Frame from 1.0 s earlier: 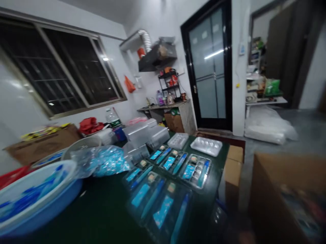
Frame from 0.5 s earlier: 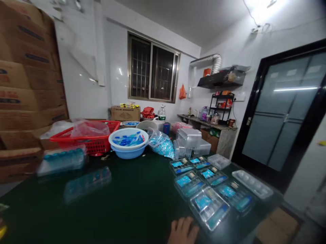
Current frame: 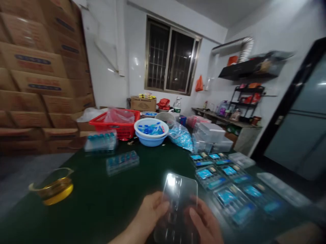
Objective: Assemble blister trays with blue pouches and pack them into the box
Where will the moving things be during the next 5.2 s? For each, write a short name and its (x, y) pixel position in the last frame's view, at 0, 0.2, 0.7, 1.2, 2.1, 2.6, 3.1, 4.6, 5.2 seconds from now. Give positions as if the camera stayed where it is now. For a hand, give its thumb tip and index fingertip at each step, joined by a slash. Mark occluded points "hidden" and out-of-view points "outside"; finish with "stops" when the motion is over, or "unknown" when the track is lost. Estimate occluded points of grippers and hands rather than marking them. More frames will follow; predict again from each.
empty clear blister tray: (177, 207) (153, 197) (167, 178) (170, 167) (171, 164) stops
clear blister lid with teal inserts: (122, 161) (122, 161) (122, 161) (124, 156) (147, 202) (125, 194) stops
clear blister lid with teal inserts: hidden hidden hidden (124, 162) (124, 162) (135, 159) (145, 157) (188, 176) (188, 205)
clear blister lid with teal inserts: hidden hidden hidden hidden (124, 163) (135, 161) (145, 159) hidden (133, 168)
left hand: (171, 202)/(172, 202) (148, 192)/(151, 195) (126, 170)/(127, 150) (123, 162)/(126, 154) (141, 232)/(156, 208) unknown
right hand: (192, 207)/(189, 198) (170, 198)/(168, 192) (176, 176)/(179, 173) (177, 171)/(178, 166) (177, 171)/(177, 168) (176, 172)/(176, 169) (173, 167)/(172, 162) (201, 174)/(201, 168) (203, 201)/(202, 193)

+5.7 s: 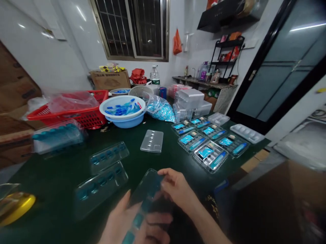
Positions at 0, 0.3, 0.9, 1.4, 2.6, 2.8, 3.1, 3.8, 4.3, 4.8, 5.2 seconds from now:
empty clear blister tray: (152, 141) (152, 141) (152, 141) (152, 141) (152, 141) (152, 141) (152, 141) (152, 141) (152, 141) (151, 141) (145, 137)
clear blister lid with teal inserts: (101, 188) (101, 188) (101, 188) (101, 188) (101, 188) (101, 188) (101, 188) (101, 188) (108, 195) (122, 184) (122, 184)
clear blister lid with teal inserts: (145, 207) (136, 198) (123, 184) (145, 184) (157, 178) (158, 180) (157, 179) outside outside stops
blister tray filled with blue pouch: (210, 156) (209, 152) (170, 181) (151, 189) (157, 181) (159, 182) (158, 181) outside outside stops
right hand: (163, 183)/(158, 174) (202, 163)/(202, 156) (162, 204)/(158, 195) (171, 175)/(166, 170) (177, 161)/(176, 157) (179, 165)/(177, 161) (181, 167)/(177, 164) (141, 187)/(134, 187) (127, 210)/(126, 210) (153, 152)/(152, 149) (180, 149)/(177, 143)

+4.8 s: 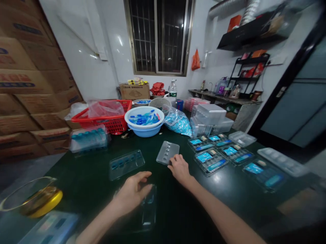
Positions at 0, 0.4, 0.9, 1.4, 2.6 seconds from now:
empty clear blister tray: (168, 153) (163, 148) (163, 144) stops
clear blister lid with teal inserts: (140, 207) (140, 207) (140, 207) (141, 200) (136, 229)
blister tray filled with blue pouch: (210, 161) (209, 157) (207, 176) (192, 193) (197, 201)
left hand: (150, 184)/(151, 173) (166, 165)/(171, 159) (155, 174)/(157, 160) (132, 217)/(145, 180) (116, 216)/(109, 186)
right hand: (169, 165)/(169, 162) (199, 167)/(197, 160) (210, 198)/(204, 191) (197, 227)/(190, 215) outside

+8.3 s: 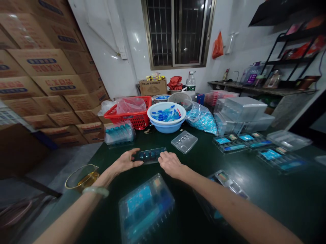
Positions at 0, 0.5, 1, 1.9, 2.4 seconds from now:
clear blister lid with teal inserts: (149, 156) (182, 160) (219, 176) (216, 183) (163, 181)
blister tray filled with blue pouch: (222, 195) (222, 195) (222, 195) (224, 191) (169, 188)
left hand: (143, 162)/(141, 149) (175, 166)/(176, 163) (222, 178)/(211, 169) (241, 217)/(227, 174) (166, 211)/(173, 169)
right hand: (166, 164)/(163, 163) (208, 164)/(208, 165) (245, 171)/(241, 165) (235, 174)/(234, 171) (246, 181)/(242, 174)

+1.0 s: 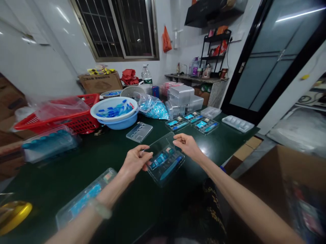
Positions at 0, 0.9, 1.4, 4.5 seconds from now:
clear blister lid with teal inserts: (162, 153) (166, 160) (110, 176) (96, 194)
blister tray filled with blue pouch: (166, 165) (167, 162) (110, 179) (97, 196)
stack of clear blister lids with teal inserts: (49, 144) (49, 144) hidden (102, 146)
left hand: (155, 152)/(151, 149) (176, 174)/(169, 149) (105, 199)/(112, 160) (91, 135)/(87, 140)
right hand: (174, 142)/(173, 139) (175, 148)/(176, 145) (182, 149)/(181, 146) (115, 136)/(117, 138)

